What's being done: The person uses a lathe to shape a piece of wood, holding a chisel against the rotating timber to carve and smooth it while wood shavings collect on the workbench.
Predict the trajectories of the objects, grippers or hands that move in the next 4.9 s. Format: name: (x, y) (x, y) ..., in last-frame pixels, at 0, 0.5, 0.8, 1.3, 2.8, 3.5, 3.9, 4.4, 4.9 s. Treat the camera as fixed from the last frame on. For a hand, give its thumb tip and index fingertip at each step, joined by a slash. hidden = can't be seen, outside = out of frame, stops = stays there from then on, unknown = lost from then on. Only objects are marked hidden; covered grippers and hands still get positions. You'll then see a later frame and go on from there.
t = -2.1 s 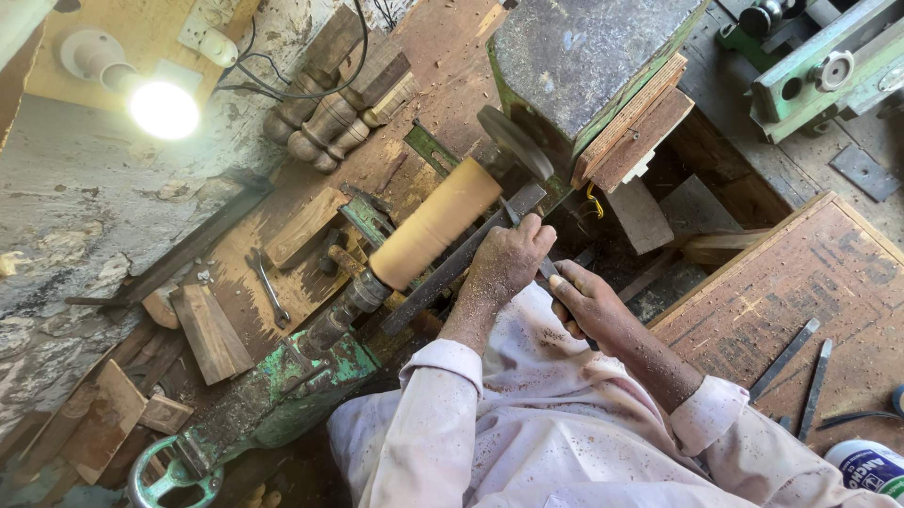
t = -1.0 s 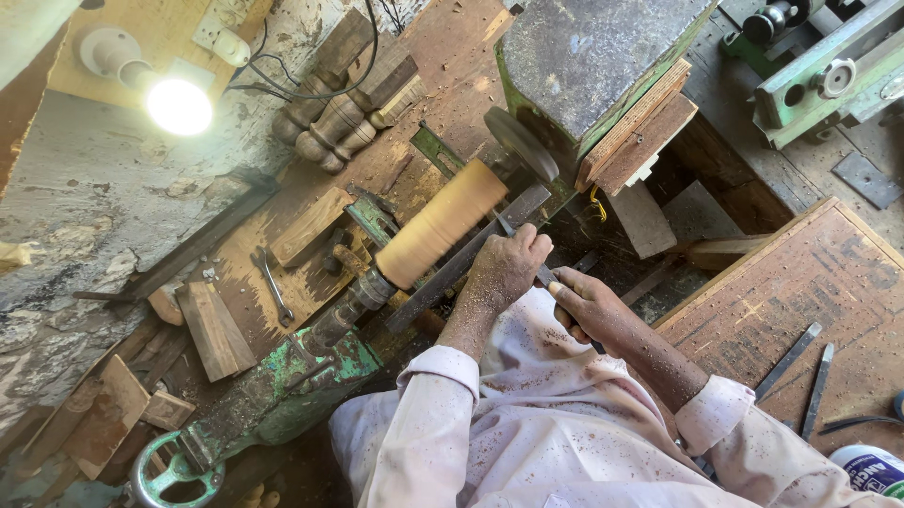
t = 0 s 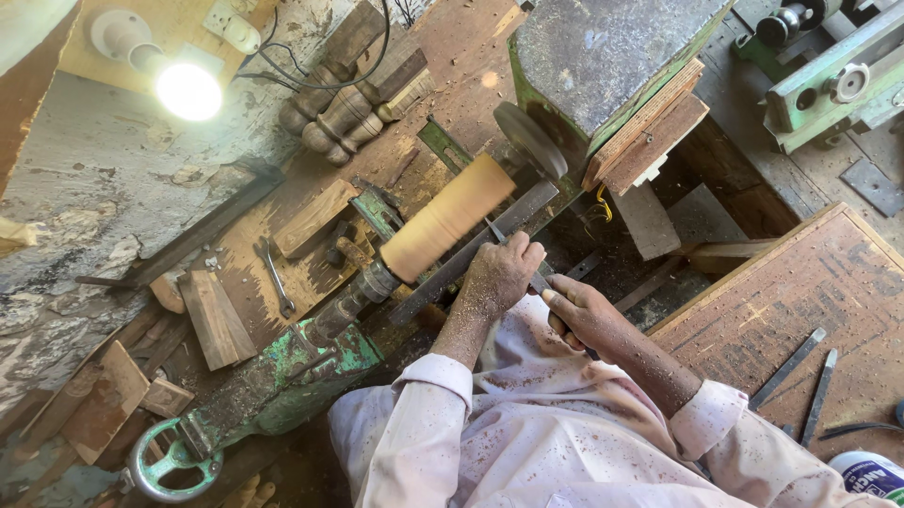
flat steel chisel: (537, 281) (530, 282) (527, 285) (520, 288) (509, 299) (504, 302) stops
left hand: (535, 261)/(531, 255) (530, 262)/(524, 258) (523, 263)/(518, 261) (517, 267)/(512, 264) (506, 280)/(501, 278) (499, 283)/(495, 279) (498, 283)/(495, 280) stops
right hand: (545, 292)/(540, 305) (538, 294)/(529, 303) (535, 298)/(534, 311) (528, 301)/(533, 317) (522, 315)/(520, 328) (514, 316)/(507, 326) stops

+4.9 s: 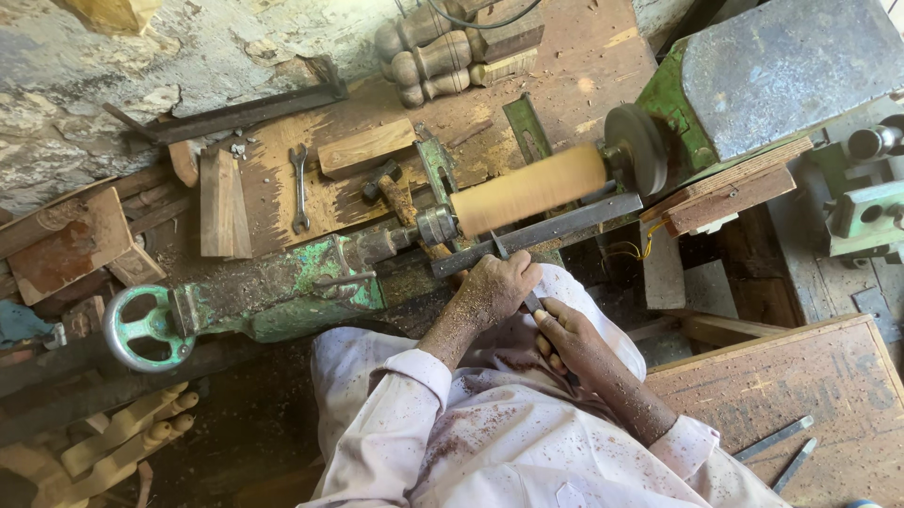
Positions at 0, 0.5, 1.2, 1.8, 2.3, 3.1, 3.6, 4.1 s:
flat steel chisel: (530, 299) (523, 299) (518, 299) (517, 301) (573, 332) (570, 295) (549, 287) (540, 282)
left hand: (526, 278)/(524, 276) (520, 280)/(518, 278) (516, 278)/(511, 279) (514, 280)/(511, 278) (564, 297)/(550, 306) (565, 374)/(545, 372) (549, 287)/(549, 280) (544, 283)/(539, 275)
right hand: (538, 313)/(527, 323) (529, 315)/(524, 326) (527, 315)/(513, 316) (525, 314)/(519, 325) (589, 314)/(569, 303) (573, 313)/(554, 317) (556, 307)/(546, 310) (548, 296)/(535, 304)

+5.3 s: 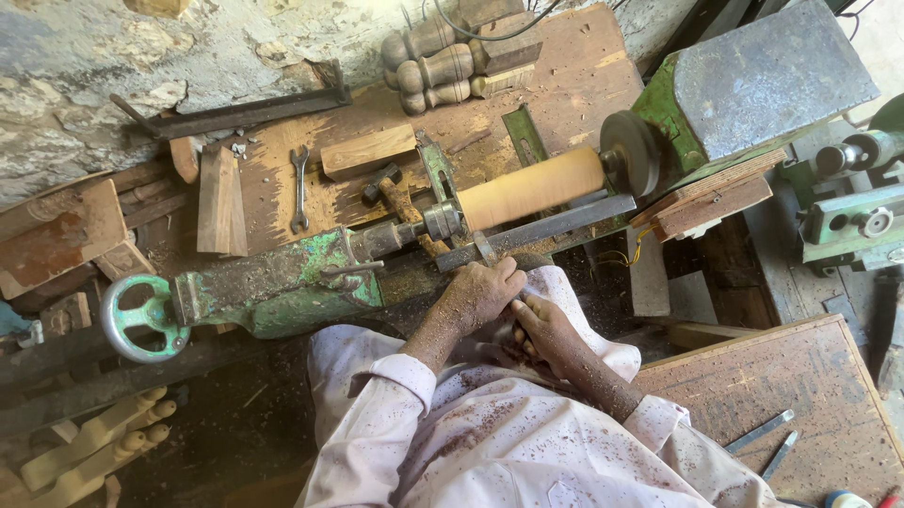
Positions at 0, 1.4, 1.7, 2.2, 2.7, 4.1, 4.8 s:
flat steel chisel: (510, 289) (545, 279) (548, 279) (554, 275) (560, 274) (579, 272) (586, 269)
left hand: (511, 287)/(508, 284) (545, 280)/(543, 270) (550, 280)/(545, 269) (554, 284)/(552, 267) (561, 278)/(558, 266) (579, 276)/(578, 263) (587, 268)/(585, 260)
right hand: (516, 303)/(506, 312) (549, 292)/(535, 302) (551, 292)/(539, 299) (556, 288)/(542, 296) (564, 286)/(552, 299) (584, 281)/(572, 295) (593, 278)/(580, 292)

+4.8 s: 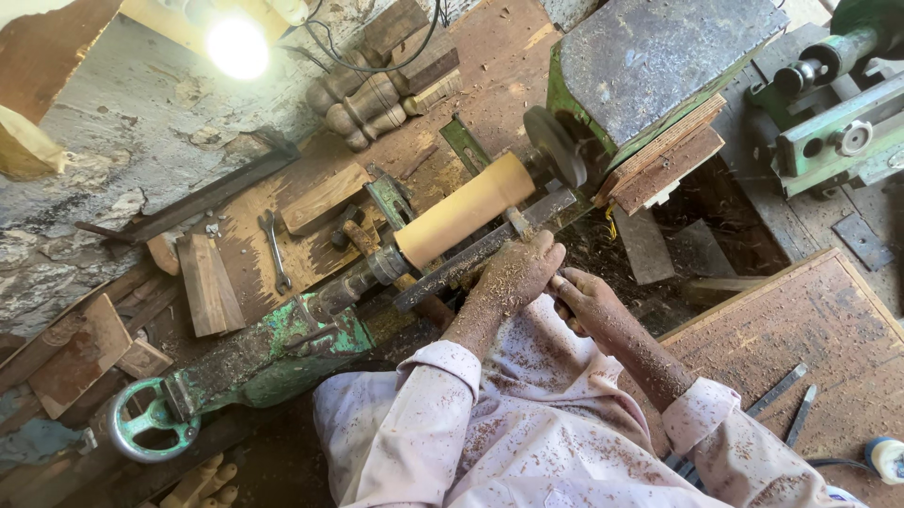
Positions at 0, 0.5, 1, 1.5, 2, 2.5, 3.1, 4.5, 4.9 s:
flat steel chisel: (549, 267) (553, 261) (559, 259) (563, 258) (568, 255) (564, 256) (556, 262) (539, 268) (533, 271)
left hand: (552, 265)/(548, 257) (554, 259)/(551, 252) (560, 259)/(558, 250) (566, 256)/(564, 247) (572, 252)/(568, 242) (565, 258)/(562, 246) (557, 258)/(555, 250) (545, 271)/(538, 259) (539, 273)/(532, 262)
right hand: (556, 277)/(548, 292) (561, 272)/(553, 288) (567, 268)/(556, 282) (572, 268)/(563, 284) (578, 263)/(569, 280) (570, 267)/(561, 283) (563, 271)/(557, 287) (547, 279)/(539, 293) (541, 282)/(532, 296)

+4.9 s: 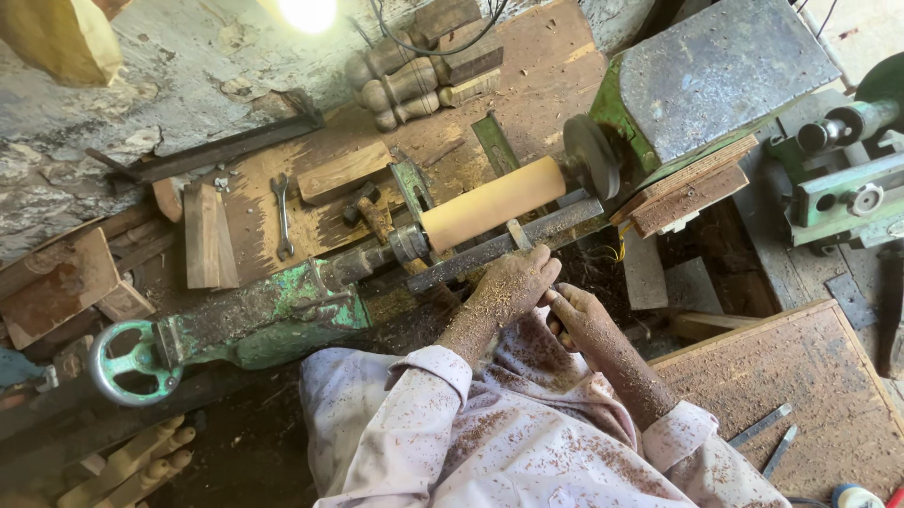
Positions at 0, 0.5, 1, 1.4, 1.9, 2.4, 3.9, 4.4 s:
flat steel chisel: (542, 281) (539, 285) (536, 285) (531, 286) (519, 290) (515, 291) (491, 299) (497, 299)
left hand: (547, 284)/(543, 272) (541, 286)/(538, 275) (537, 283)/(534, 277) (533, 284)/(530, 276) (521, 287)/(520, 277) (512, 290)/(509, 283) (490, 297)/(488, 291) (495, 297)/(494, 288)
right hand: (550, 292)/(538, 305) (543, 296)/(534, 307) (540, 299)/(532, 310) (535, 299)/(526, 310) (525, 304)/(519, 317) (519, 305)/(516, 321) (497, 311)/(496, 327) (503, 312)/(496, 321)

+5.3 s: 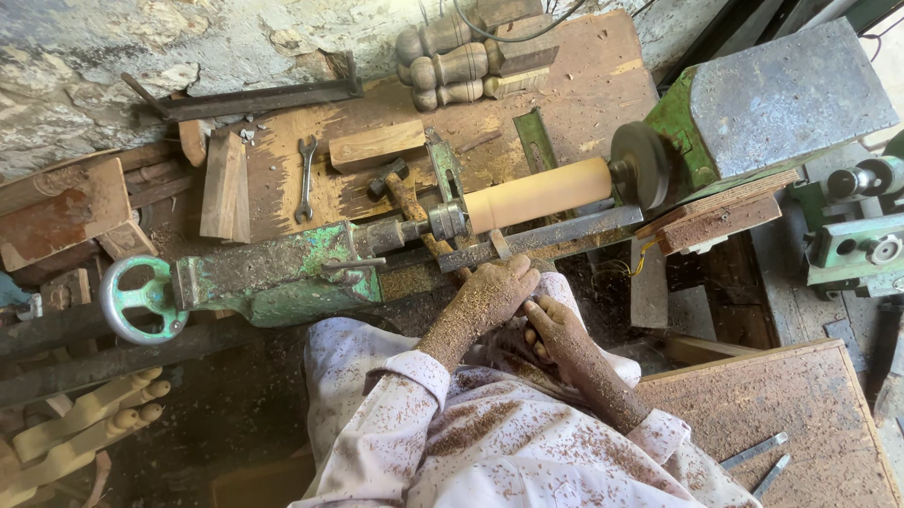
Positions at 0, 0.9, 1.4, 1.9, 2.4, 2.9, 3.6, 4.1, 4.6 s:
flat steel chisel: (525, 291) (533, 289) (541, 288) (547, 286) (556, 285) (561, 282) (567, 282) (569, 282) (576, 283)
left hand: (526, 289)/(525, 281) (533, 290)/(533, 280) (540, 287)/(543, 277) (546, 286)/(548, 278) (555, 286)/(555, 276) (561, 283)/(561, 273) (565, 283)/(564, 272) (569, 281)/(569, 271) (574, 281)/(576, 271)
right hand: (528, 306)/(521, 315) (538, 305)/(523, 310) (545, 304)/(531, 310) (550, 303)/(539, 310) (557, 302)/(548, 308) (563, 297)/(553, 308) (569, 295)/(554, 304) (576, 293)/(563, 305) (582, 294)/(570, 307)

